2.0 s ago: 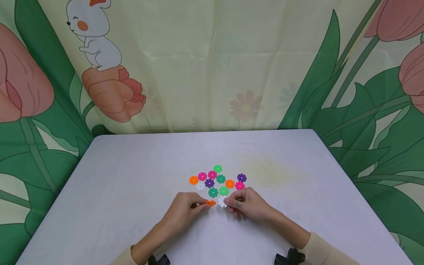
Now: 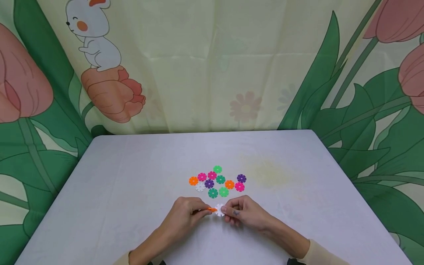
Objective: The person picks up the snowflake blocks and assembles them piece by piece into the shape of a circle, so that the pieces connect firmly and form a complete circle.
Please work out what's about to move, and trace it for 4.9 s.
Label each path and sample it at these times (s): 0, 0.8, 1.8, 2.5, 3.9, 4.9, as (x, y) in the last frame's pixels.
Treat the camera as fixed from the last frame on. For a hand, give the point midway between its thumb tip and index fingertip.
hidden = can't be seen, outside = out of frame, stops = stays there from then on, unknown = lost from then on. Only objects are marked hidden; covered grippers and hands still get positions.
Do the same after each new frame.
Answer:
orange snowflake block: (212, 210) (212, 209) (211, 204) (207, 200) (205, 201) (204, 200)
white snowflake block: (220, 210) (219, 209) (218, 205) (214, 205) (211, 209) (209, 208)
right hand: (224, 216) (222, 214) (220, 211) (219, 208) (235, 194) (242, 187)

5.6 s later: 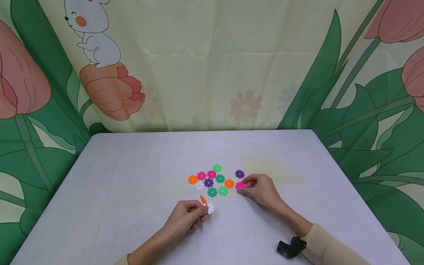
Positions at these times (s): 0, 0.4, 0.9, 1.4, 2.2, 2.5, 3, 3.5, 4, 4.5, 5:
pink snowflake block: (240, 186) (241, 186) (242, 186) (237, 189) (225, 200) (222, 204) (219, 207) (219, 207) (218, 209) (217, 209) (216, 205)
right hand: (242, 188) (243, 190) (245, 191) (241, 194) (230, 205) (227, 209) (224, 212) (223, 213) (223, 214) (222, 214) (220, 210)

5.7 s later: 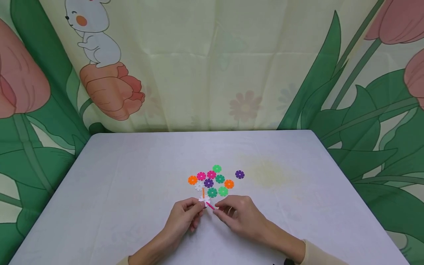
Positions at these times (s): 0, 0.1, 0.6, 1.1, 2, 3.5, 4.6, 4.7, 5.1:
purple snowflake block: (239, 174) (239, 174) (239, 174) (239, 174) (242, 177) (219, 211) stops
right hand: (217, 213) (219, 208) (242, 176) (242, 175) (245, 180) (225, 215) stops

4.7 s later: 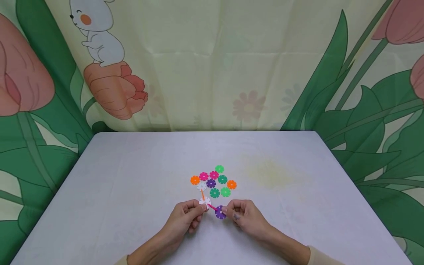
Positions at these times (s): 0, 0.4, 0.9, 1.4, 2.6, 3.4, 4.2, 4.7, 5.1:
orange snowflake block: (203, 195) (202, 195) (202, 196) (202, 196) (207, 184) (201, 185) stops
white snowflake block: (205, 203) (204, 203) (204, 204) (205, 203) (205, 191) (199, 193) stops
pink snowflake block: (212, 207) (212, 207) (212, 207) (212, 207) (209, 197) (202, 200) stops
purple snowflake block: (221, 212) (220, 212) (220, 212) (220, 211) (213, 206) (206, 209) stops
orange snowflake block: (232, 185) (232, 185) (232, 185) (232, 185) (232, 185) (232, 185) (233, 185) (234, 188) (228, 196)
right hand: (224, 215) (224, 216) (224, 216) (224, 215) (216, 211) (237, 184) (237, 186) (238, 192) (233, 200)

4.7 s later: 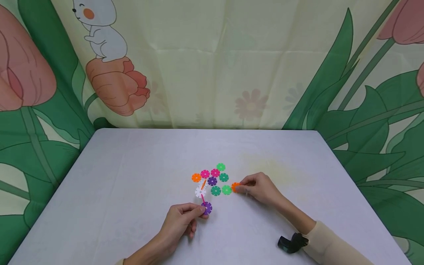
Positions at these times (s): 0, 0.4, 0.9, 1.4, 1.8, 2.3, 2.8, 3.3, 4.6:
orange snowflake block: (236, 187) (230, 195) (222, 210) (218, 212) (216, 211) (215, 211) (214, 211) stops
right hand: (239, 191) (234, 198) (226, 213) (221, 217) (219, 218) (217, 217) (217, 217) (223, 204) (229, 193)

